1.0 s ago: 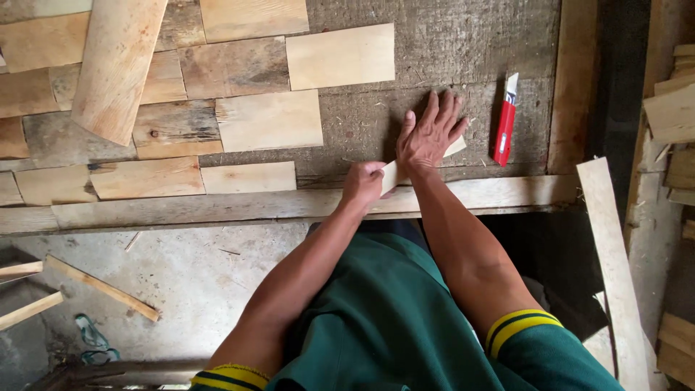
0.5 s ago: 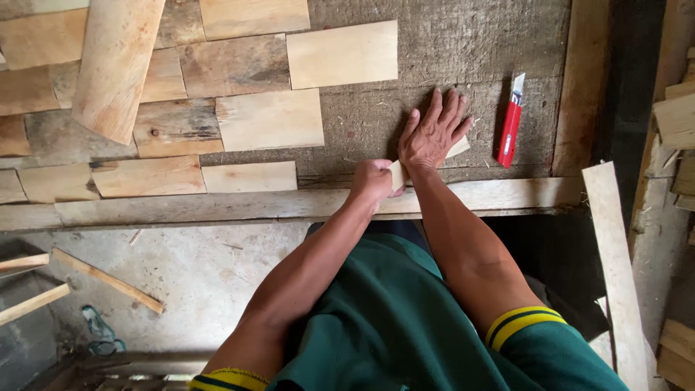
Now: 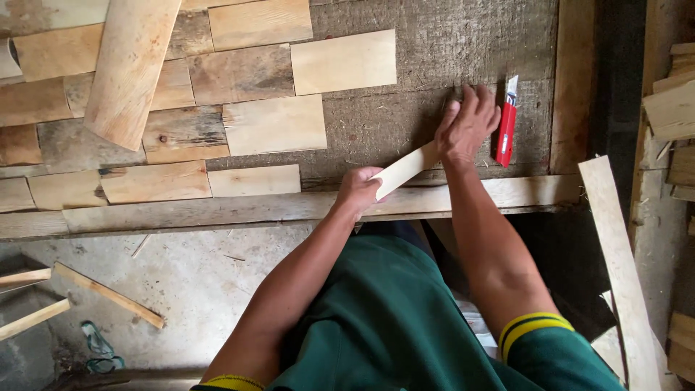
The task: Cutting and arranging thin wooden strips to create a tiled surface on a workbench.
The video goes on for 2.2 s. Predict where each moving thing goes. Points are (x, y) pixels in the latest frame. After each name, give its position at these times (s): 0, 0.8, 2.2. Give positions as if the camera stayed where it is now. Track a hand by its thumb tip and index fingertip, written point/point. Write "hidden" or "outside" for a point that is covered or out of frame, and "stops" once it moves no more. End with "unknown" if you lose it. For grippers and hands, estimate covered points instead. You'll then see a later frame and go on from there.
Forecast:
left hand: (382, 178)/(387, 171) (407, 194)/(411, 187) (380, 183)/(377, 178)
right hand: (455, 99)/(465, 85) (442, 102)/(457, 81) (436, 116)/(423, 130)

